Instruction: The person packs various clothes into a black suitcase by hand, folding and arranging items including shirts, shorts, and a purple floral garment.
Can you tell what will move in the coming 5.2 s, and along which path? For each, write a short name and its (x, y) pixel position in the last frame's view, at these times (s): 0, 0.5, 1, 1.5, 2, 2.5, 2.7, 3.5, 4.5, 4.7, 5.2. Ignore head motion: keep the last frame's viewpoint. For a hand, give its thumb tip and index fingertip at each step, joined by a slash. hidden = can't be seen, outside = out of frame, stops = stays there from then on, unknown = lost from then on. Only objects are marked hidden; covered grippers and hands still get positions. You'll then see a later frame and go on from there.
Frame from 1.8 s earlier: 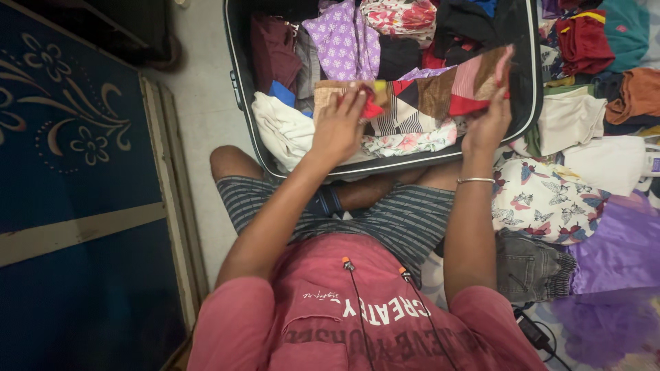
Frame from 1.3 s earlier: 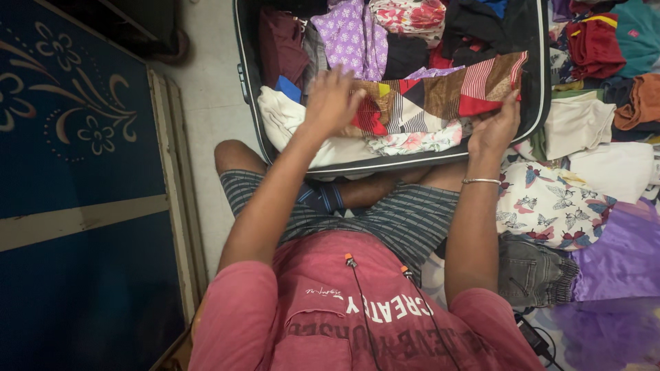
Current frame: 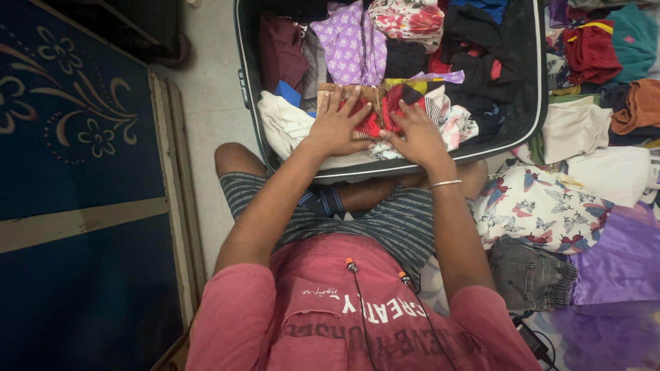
brown, red and yellow patchwork garment: (382, 111) (376, 113) (383, 105) (380, 96) (393, 127) (392, 133) (400, 136) (641, 171) (597, 115) (606, 115) (574, 130)
left hand: (369, 147)/(367, 105) (328, 108)/(308, 111) (365, 97)/(357, 96) (365, 89)/(363, 89) (361, 97)/(355, 96) (377, 119)/(376, 102) (394, 129)/(386, 113) (389, 140)/(376, 106) (389, 142)/(376, 112) (391, 142)/(379, 112) (384, 141)/(375, 112)
right hand: (387, 129)/(395, 111) (420, 116)/(437, 110) (405, 103)/(415, 93) (356, 149)/(365, 115) (412, 134)/(415, 114) (419, 125)/(415, 110) (430, 120)/(428, 109) (658, 187)/outside (559, 112)/(593, 101) (589, 109)/(620, 106) (381, 134)/(378, 105)

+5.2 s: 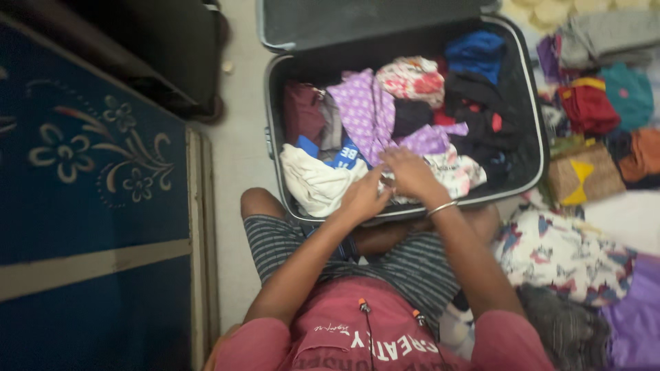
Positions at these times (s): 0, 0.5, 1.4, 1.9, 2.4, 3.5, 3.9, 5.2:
purple floral dress: (369, 116) (371, 124) (412, 132) (442, 160) (396, 177) (404, 193) (402, 187) (404, 175)
grey garment: (331, 124) (331, 124) (331, 124) (331, 124) (331, 124) (384, 131) (385, 107) (385, 107)
maroon garment: (303, 111) (303, 111) (303, 111) (303, 111) (303, 111) (356, 104) (305, 102) hidden
blue shirt with white lettering: (342, 156) (342, 156) (359, 151) (355, 151) (324, 102) stops
left hand: (388, 188)/(380, 161) (384, 183)/(374, 160) (352, 169)/(348, 158) (354, 155)/(350, 150) (336, 134)/(306, 111) (364, 123)/(364, 108) (348, 132)/(321, 108) (387, 168)/(402, 165)
right hand: (387, 181)/(383, 154) (395, 168)/(397, 160) (475, 133)/(462, 139) (502, 155)/(498, 152) (430, 173)/(431, 166) (433, 179)/(430, 175) (435, 179)/(433, 176) (410, 223)/(409, 205)

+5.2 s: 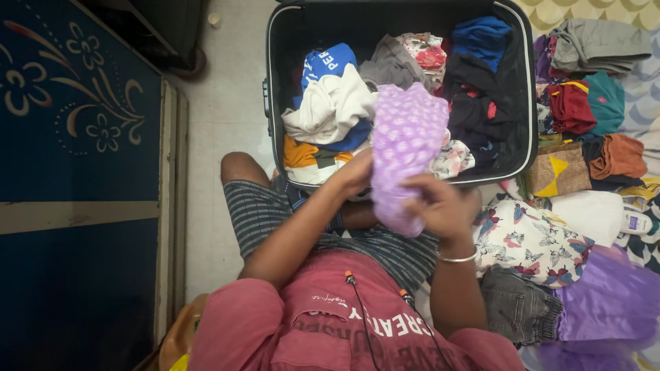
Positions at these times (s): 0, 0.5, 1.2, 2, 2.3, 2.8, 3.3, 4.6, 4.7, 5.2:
purple floral dress: (405, 153) (420, 163) (392, 149) (437, 135) (428, 134) (413, 153) (443, 90) (380, 152) (379, 152) (392, 148)
left hand: (389, 143)/(403, 143) (379, 128)/(377, 114) (393, 168)/(392, 146) (425, 188)/(412, 133) (382, 159)/(397, 139) (370, 136)/(389, 125) (349, 38)/(370, 20) (347, 127)/(332, 124) (353, 142)/(336, 137) (350, 111)/(356, 103)
right hand: (410, 199)/(410, 181) (462, 159)/(471, 152) (389, 211)/(408, 153) (475, 147)/(462, 130) (455, 157)/(471, 157) (449, 181)/(455, 174) (566, 141)/(540, 136) (441, 131)/(449, 122) (432, 141)/(441, 134) (472, 119)/(471, 123)

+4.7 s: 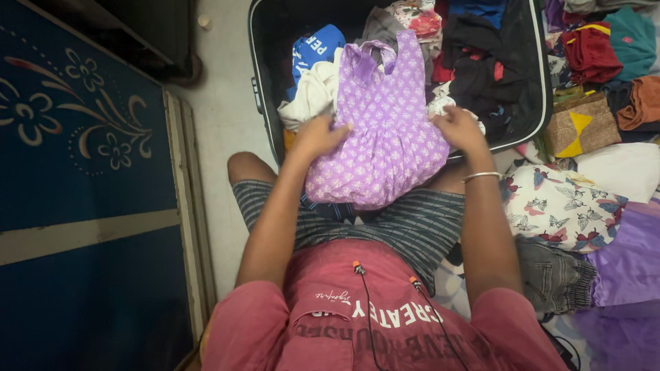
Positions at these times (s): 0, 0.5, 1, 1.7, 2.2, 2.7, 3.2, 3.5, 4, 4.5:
purple floral dress: (379, 134) (387, 131) (374, 126) (399, 112) (437, 121) (437, 166) (433, 158) (435, 160) (437, 104) (439, 126)
left hand: (350, 128)/(333, 124) (336, 98)/(343, 89) (299, 68)/(303, 66) (310, 69)/(315, 67) (309, 82)/(316, 78) (395, 71)/(410, 54) (468, 106)/(445, 48) (474, 117)/(456, 92) (464, 93)/(434, 46) (405, 147)/(411, 114)
right hand: (436, 116)/(446, 106) (472, 88)/(472, 93) (463, 120)/(471, 96) (485, 113)/(466, 103) (597, 112)/(572, 66) (550, 110)/(519, 115) (487, 76)/(456, 66) (464, 87)/(508, 12) (455, 128)/(476, 94) (498, 66)/(515, 39)

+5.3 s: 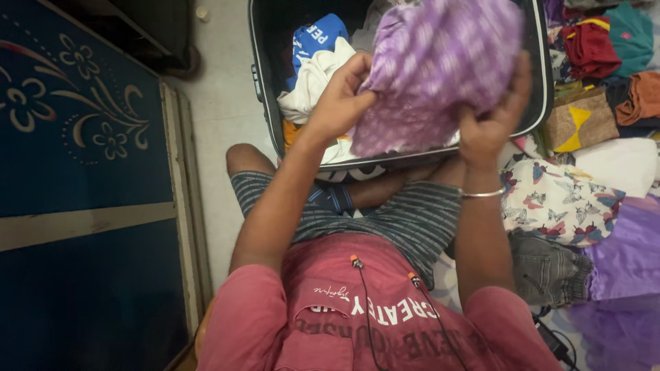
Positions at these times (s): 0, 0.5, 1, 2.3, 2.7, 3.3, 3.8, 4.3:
purple floral dress: (438, 72) (407, 157) (405, 151) (464, 162) (489, 179) (652, 267) outside outside
left hand: (374, 99)/(383, 75) (371, 188)/(370, 159) (370, 166)/(356, 145) (399, 146)/(407, 144) (421, 166)/(416, 152) (415, 148)/(414, 117) (384, 142)/(375, 116) (388, 138)/(379, 111)
right hand: (454, 100)/(511, 59) (420, 198)/(426, 172) (430, 153)/(429, 156) (429, 191)/(428, 166) (460, 191)/(447, 177) (633, 265)/outside (631, 251)/(625, 250) outside

